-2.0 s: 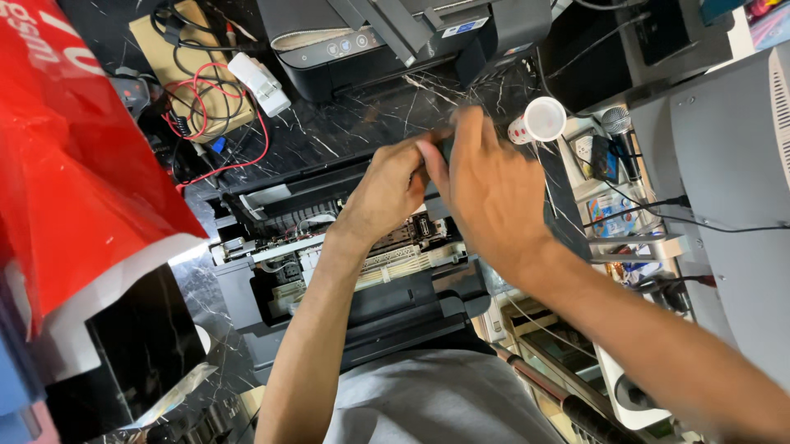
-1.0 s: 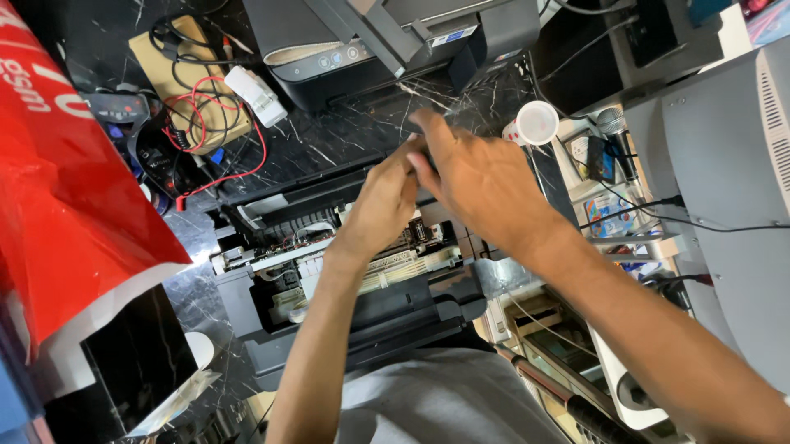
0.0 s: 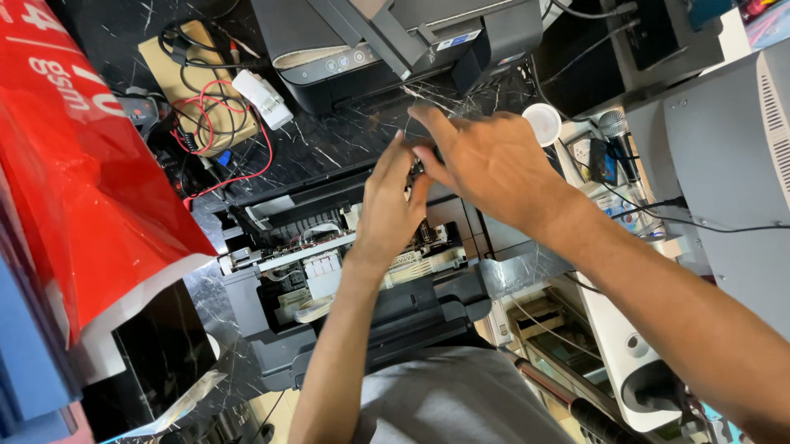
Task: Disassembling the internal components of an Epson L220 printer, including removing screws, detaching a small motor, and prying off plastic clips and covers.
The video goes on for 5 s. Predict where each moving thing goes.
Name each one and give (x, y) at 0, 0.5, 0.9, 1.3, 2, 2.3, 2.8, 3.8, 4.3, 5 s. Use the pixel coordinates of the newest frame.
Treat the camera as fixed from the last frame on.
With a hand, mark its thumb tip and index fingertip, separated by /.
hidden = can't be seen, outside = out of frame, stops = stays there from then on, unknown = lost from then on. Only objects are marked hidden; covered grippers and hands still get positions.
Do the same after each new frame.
dark green-handled screwdriver: (426, 158) (424, 158) (420, 170) (409, 159) (516, 154) (531, 175) (524, 182) (513, 178) (544, 174) (554, 151)
left hand: (426, 174)/(431, 153) (419, 167)/(419, 145) (429, 162)/(419, 158) (407, 167)/(421, 148) (398, 139)/(412, 108) (412, 186)/(427, 159) (410, 186)/(398, 150) (430, 181)/(421, 139) (464, 181)/(464, 149) (498, 171)/(499, 151)
right hand: (417, 148)/(418, 113) (425, 158)/(429, 122) (416, 140)/(433, 112) (404, 163)/(396, 112) (522, 161)/(538, 131) (567, 170)/(579, 156) (546, 187)/(570, 173) (524, 184)/(557, 159) (604, 164)/(610, 157) (598, 139)/(612, 124)

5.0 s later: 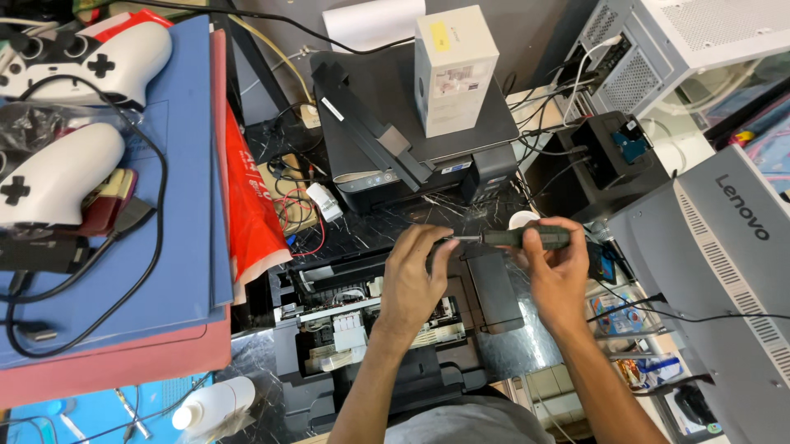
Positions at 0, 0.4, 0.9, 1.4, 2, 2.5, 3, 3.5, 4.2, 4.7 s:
dark green-handled screwdriver: (506, 238) (509, 237) (516, 253) (521, 285) (548, 343) (534, 324) (535, 349) stops
left hand: (455, 244)/(455, 232) (454, 241)/(467, 240) (467, 252)/(467, 224) (480, 275)/(471, 241) (474, 360)/(477, 337) (474, 363)/(468, 337) (466, 365)/(451, 346) (490, 390)/(446, 344) (483, 391)/(446, 337) (481, 391)/(447, 340)
right hand: (530, 230)/(544, 222) (541, 229)/(543, 223) (545, 239)/(550, 238) (521, 295)/(522, 280) (541, 347)/(556, 342) (534, 318)/(539, 302) (535, 341)/(535, 338) (444, 321)/(452, 249) (431, 297)/(424, 230) (419, 245)/(419, 228)

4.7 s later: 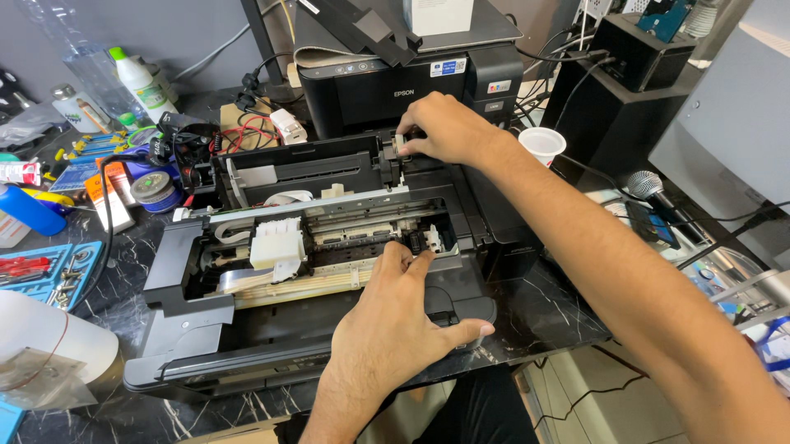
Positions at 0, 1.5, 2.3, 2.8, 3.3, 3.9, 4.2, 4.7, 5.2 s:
small white plastic printer part: (401, 144) (403, 111) (538, 160) (518, 211) (395, 12) (324, 46) (323, 37) (323, 28) (334, 21)
left hand: (489, 327)/(432, 260) (387, 143)/(394, 131) (564, 189)/(546, 227) (519, 267)/(484, 185) (354, 232)/(338, 192) (309, 209)/(292, 176) (317, 212)/(302, 182) (372, 226)/(353, 192) (340, 225)/(327, 192)
right hand: (400, 154)/(402, 139) (409, 109)/(406, 103) (547, 150)/(532, 139) (526, 191)/(515, 179) outside (310, 37)/(320, 32) (321, 19)/(328, 12) (336, 54)/(320, 38) (312, 57)/(334, 38)

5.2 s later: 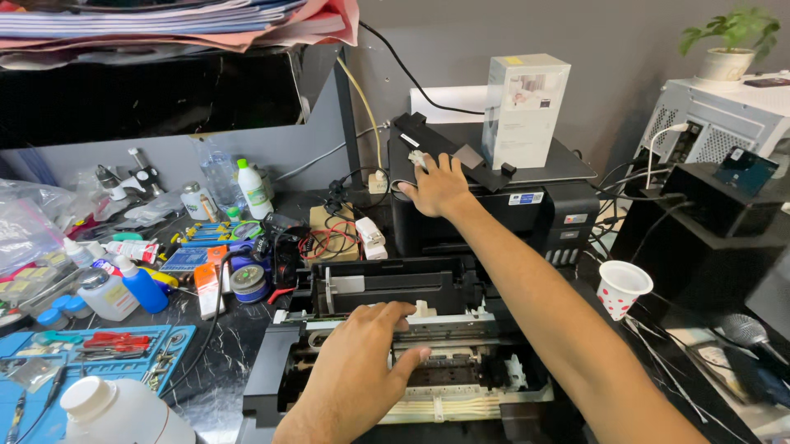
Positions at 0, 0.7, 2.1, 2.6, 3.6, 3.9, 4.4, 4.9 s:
left hand: (426, 350)/(413, 313) (441, 351)/(435, 316) (522, 332)/(536, 313) (497, 323)/(515, 308) (469, 320)/(466, 295) (464, 318)/(457, 277) (465, 319)/(455, 277) (469, 320)/(468, 277)
right hand: (400, 182)/(418, 165) (486, 309)/(481, 294) outside/(572, 339) outside/(509, 386) (485, 293)/(488, 255) (489, 275)/(486, 252) (492, 274)/(488, 254) (629, 437)/(549, 278)

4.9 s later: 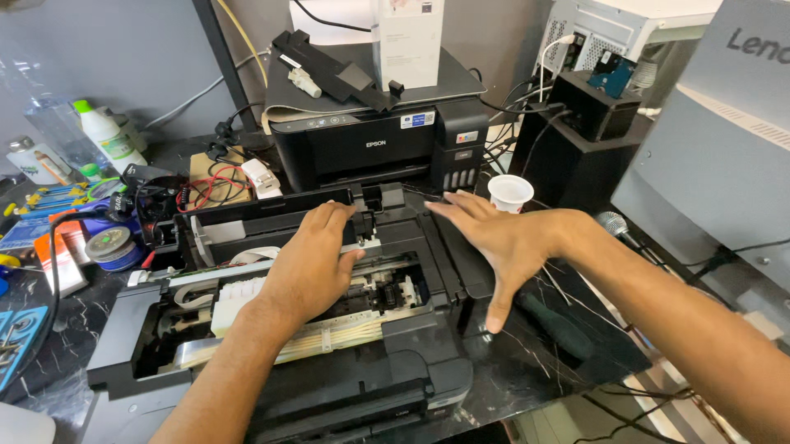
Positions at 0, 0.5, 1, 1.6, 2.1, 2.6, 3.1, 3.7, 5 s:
dark green-handled screwdriver: (549, 321) (549, 321) (549, 321) (549, 321) (549, 321) (549, 321) (516, 299) (561, 274) hidden
black ink tank unit: (475, 265) (484, 270) (486, 269) (486, 262) (513, 273) (497, 283) (510, 273) (533, 271) (504, 284)
left hand: (357, 252)/(353, 209) (351, 261)/(382, 236) (353, 256)/(377, 241) (356, 260)/(378, 238) (454, 273)/(434, 210) (499, 342)/(480, 191) (496, 335)/(483, 195) (539, 333)/(499, 197) (359, 233)/(365, 201)
right hand: (493, 334)/(430, 199) (490, 323)/(422, 204) (493, 323)/(432, 213) (498, 311)/(441, 226) (525, 321)/(469, 224) (494, 337)/(450, 221) (515, 317)/(527, 301) (561, 293)/(572, 275) (446, 264)/(447, 234)

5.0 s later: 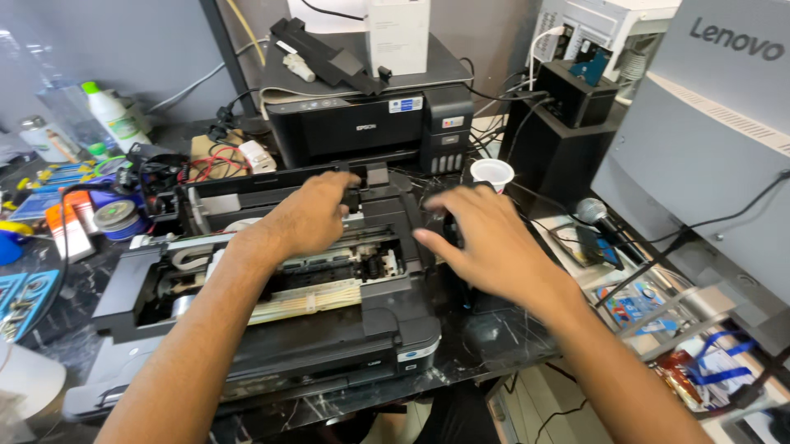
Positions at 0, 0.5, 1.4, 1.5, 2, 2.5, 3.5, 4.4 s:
dark green-handled screwdriver: hidden hidden hidden hidden hidden (559, 288) (593, 237) (333, 268)
left hand: (347, 208)/(354, 180) (363, 242)/(330, 158) (364, 238)/(338, 162) (363, 237)/(339, 160) (367, 239)/(342, 162) (362, 229)/(326, 168) (418, 346)/(365, 318) (333, 388)/(303, 371)
right hand: (423, 234)/(427, 209) (364, 239)/(360, 159) (389, 239)/(375, 163) (391, 242)/(376, 164) (395, 237)/(376, 164) (548, 218)/(566, 235) (575, 260)/(586, 254) (310, 291)/(309, 275)

